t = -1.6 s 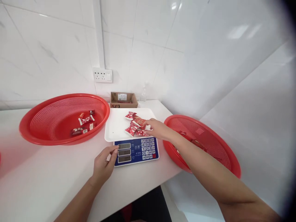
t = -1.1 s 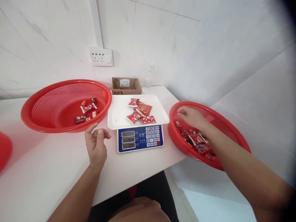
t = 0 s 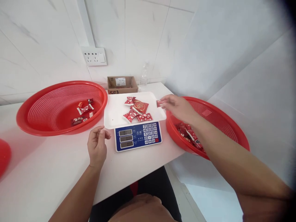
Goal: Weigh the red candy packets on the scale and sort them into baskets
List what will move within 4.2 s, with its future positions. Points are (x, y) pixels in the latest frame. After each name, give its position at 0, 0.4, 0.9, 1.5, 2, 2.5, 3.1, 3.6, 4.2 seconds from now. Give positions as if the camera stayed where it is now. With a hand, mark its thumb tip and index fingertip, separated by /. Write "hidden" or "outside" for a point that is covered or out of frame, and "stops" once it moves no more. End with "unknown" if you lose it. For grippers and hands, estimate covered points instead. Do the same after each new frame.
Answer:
small red wrapped candy: (160, 104) (136, 111) (136, 111) (136, 111) (136, 111) (136, 113) hidden hidden hidden
red plastic basket: hidden hidden hidden hidden hidden hidden hidden (8, 125) (37, 120)
left hand: (103, 131)/(104, 127) (102, 132)/(104, 128) (103, 130)/(104, 127) (109, 132)/(109, 130) (109, 132)/(109, 130) (108, 131)/(108, 130) (108, 132)/(109, 130) (88, 129)/(79, 121) (100, 125)/(95, 116)
right hand: (163, 103)/(158, 100) (165, 126)/(159, 113) (178, 139)/(175, 126) (178, 139)/(174, 126) (149, 122)/(145, 114) (138, 114)/(135, 113) (183, 124)/(185, 113) (177, 133)/(174, 126) (177, 133)/(173, 126)

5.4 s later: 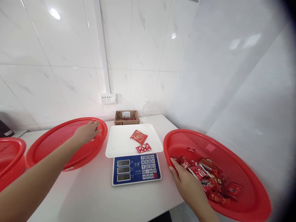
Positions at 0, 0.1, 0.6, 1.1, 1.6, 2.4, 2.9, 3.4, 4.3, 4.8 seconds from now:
red and gold square packet: (139, 137) (139, 137) (143, 140) (139, 135) (141, 133) (84, 147) stops
red polka-dot packet: (143, 148) (143, 148) (143, 148) (144, 143) (120, 148) (79, 156) stops
red packet with white logo: (93, 146) (90, 146) (81, 152) (81, 152) (81, 152) hidden hidden hidden hidden hidden
small red dotted packet: hidden hidden hidden hidden hidden hidden hidden hidden (138, 136) (144, 139)
right hand: (173, 167)/(171, 159) (173, 167)/(171, 159) (173, 166)/(171, 159) (172, 167)/(171, 160) (172, 168)/(171, 160) (188, 180)/(176, 170) (187, 155)/(183, 150) (175, 165)/(169, 156) (135, 130)/(138, 128) (138, 134)/(140, 132)

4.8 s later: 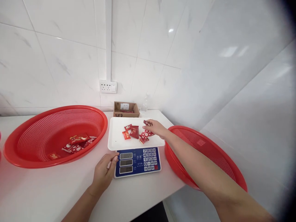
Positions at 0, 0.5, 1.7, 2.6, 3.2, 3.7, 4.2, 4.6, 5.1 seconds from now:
small red dotted packet: (148, 133) (144, 133) (153, 124) (143, 133) stops
dark maroon candy: (148, 123) (152, 124) (152, 121) (154, 128) (171, 133) (184, 146) hidden hidden hidden
long red and tan packet: hidden hidden hidden hidden hidden hidden hidden (193, 151) (184, 127)
right hand: (142, 128)/(144, 125) (147, 129)/(149, 125) (150, 127)/(151, 123) (149, 131)/(150, 128) (166, 136)/(166, 133) (184, 145)/(182, 141) unknown

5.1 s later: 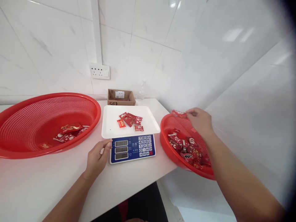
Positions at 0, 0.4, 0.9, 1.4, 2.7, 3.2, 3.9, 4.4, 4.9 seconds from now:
dark red flat packet: (129, 120) (129, 120) (129, 120) (129, 120) (129, 120) (129, 120) (129, 120) (139, 118) (126, 98)
small red candy with white lettering: (139, 128) (139, 128) (146, 125) hidden hidden hidden hidden hidden hidden
long red and tan packet: (180, 114) (135, 114) (136, 115) (136, 115) (136, 115) (136, 115) (136, 115) (132, 106) (128, 97)
right hand: (187, 115)/(183, 114) (142, 120)/(141, 118) (146, 127)/(144, 126) (172, 153)/(171, 143) (172, 153)/(169, 143) stops

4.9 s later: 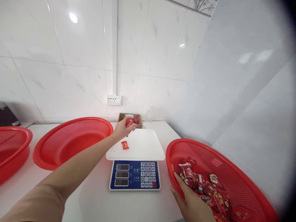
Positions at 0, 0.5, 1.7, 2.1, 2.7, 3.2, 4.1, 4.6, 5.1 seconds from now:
long red and tan packet: (133, 121) hidden (95, 147) stops
bunch of small red and white packets: hidden hidden hidden hidden hidden (189, 156) (136, 146) stops
left hand: (134, 125)/(132, 121) (105, 131)/(104, 126) unknown
right hand: (176, 188)/(175, 174) (175, 188)/(174, 175) (186, 191)/(175, 183) (186, 164)/(185, 160) unknown

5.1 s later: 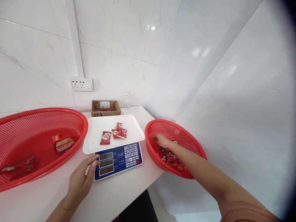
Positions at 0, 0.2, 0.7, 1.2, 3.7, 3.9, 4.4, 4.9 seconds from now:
small red and gold candy: hidden hidden hidden (150, 144) (153, 141) (151, 124) (126, 135) (123, 137)
right hand: (155, 143)/(150, 140) (162, 144)/(156, 143) (159, 158)/(154, 155) unknown

